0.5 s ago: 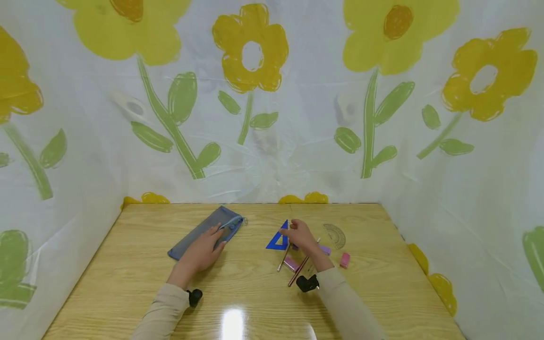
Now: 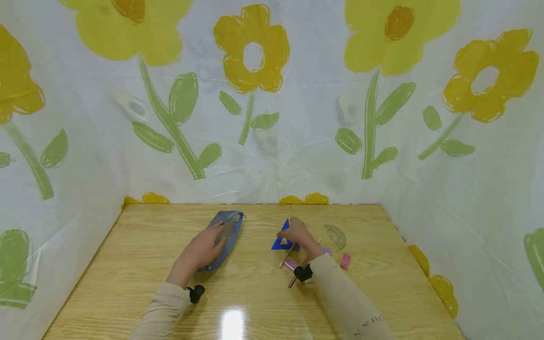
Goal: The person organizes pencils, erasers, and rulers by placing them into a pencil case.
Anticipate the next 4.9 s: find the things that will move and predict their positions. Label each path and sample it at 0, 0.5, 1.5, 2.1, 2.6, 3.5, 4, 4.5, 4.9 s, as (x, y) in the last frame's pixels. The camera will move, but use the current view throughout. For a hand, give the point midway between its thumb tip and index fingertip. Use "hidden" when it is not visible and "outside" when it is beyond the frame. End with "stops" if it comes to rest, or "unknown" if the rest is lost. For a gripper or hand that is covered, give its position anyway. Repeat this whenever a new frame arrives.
blue triangle ruler: (283, 239) (280, 237) (268, 238) (268, 244) (268, 244) (270, 244) (268, 241) (266, 238) (265, 237)
left hand: (222, 234) (216, 226) (209, 221) stops
right hand: (282, 228) (279, 235) (267, 241) (264, 247) (267, 247) (267, 249) (262, 244) (260, 240) (259, 241)

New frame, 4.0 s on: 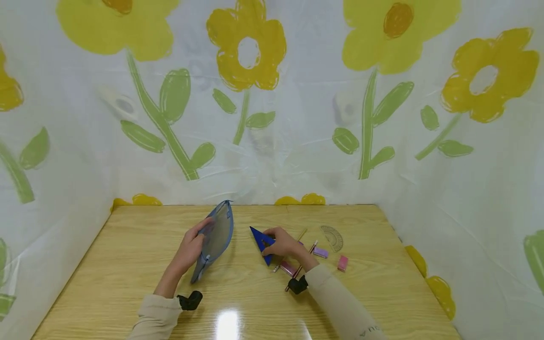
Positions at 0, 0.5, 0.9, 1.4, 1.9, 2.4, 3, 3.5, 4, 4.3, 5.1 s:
blue triangle ruler: (264, 244) (262, 240) (261, 240) (254, 236) (242, 227) (236, 225) (234, 222) (230, 226) (217, 243) stops
right hand: (258, 247) (256, 242) (254, 243) (248, 238) (237, 227) (229, 227) (229, 223) (229, 222) (230, 221) (232, 219) (252, 238)

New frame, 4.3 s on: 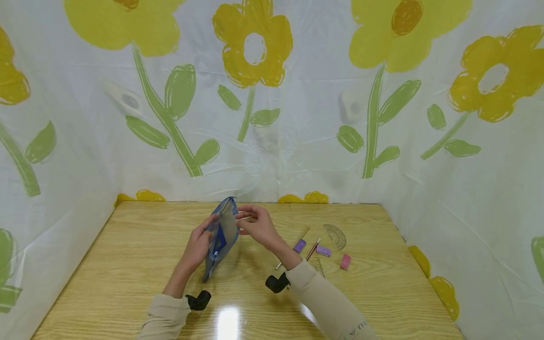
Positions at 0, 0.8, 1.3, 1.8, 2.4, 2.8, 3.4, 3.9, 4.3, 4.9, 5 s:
yellow pencil: (294, 246) (294, 246) (294, 246) (294, 246) (291, 249) (286, 246) (278, 244) (279, 244) (282, 244) stops
right hand: (235, 216) (255, 235) (281, 234) (306, 230) (305, 229) (294, 227) (278, 234) (278, 237) (279, 235) (283, 231) (283, 229)

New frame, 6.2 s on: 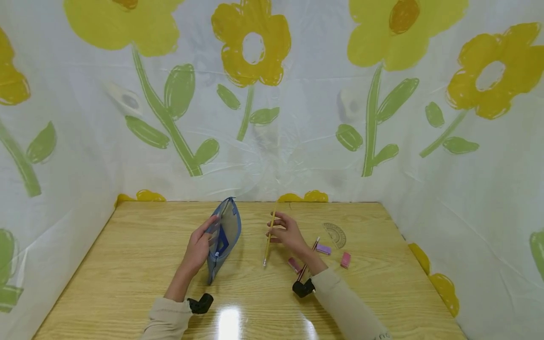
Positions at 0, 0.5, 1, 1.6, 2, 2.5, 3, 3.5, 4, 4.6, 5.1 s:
yellow pencil: (269, 237) (260, 231) (253, 223) (248, 213) (238, 220) (236, 221) (234, 222) (229, 229) (221, 230) stops
right hand: (268, 221) (258, 218) (252, 211) (247, 205) (236, 213) (233, 215) (230, 217) (227, 219) (222, 216) (234, 222) (267, 232)

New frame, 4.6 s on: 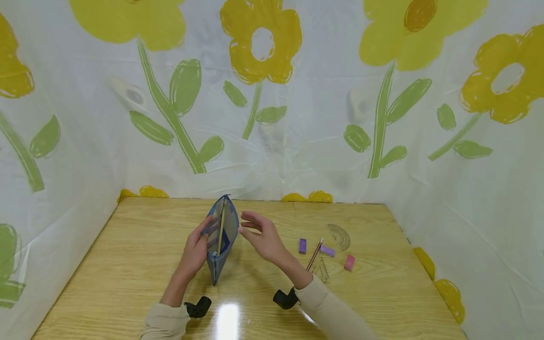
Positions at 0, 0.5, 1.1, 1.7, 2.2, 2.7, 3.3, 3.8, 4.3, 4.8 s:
dark purple eraser: (303, 246) (303, 246) (303, 246) (303, 246) (303, 246) (304, 246) (302, 248) (300, 246) (296, 245) (291, 244)
right hand: (238, 222) (271, 233) (294, 240) (301, 241) (305, 244) (304, 248) (301, 250) (299, 249) (295, 248) (289, 246)

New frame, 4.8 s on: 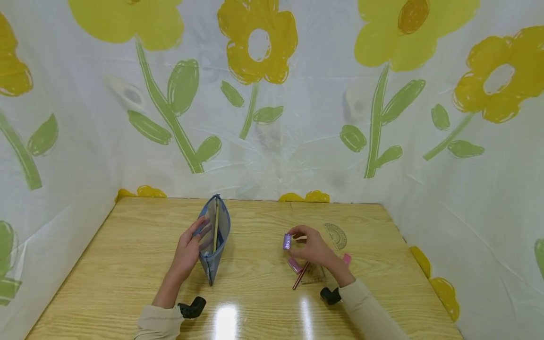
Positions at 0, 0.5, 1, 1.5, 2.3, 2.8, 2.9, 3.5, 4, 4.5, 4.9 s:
dark purple eraser: (287, 242) (284, 244) (282, 245) (275, 246) (261, 244) (253, 243) (251, 243) (241, 235) (235, 224) (227, 220) (227, 221)
right hand: (286, 245) (283, 247) (280, 247) (274, 248) (259, 248) (251, 247) (249, 246) (239, 238) (234, 229) (225, 223) (226, 224)

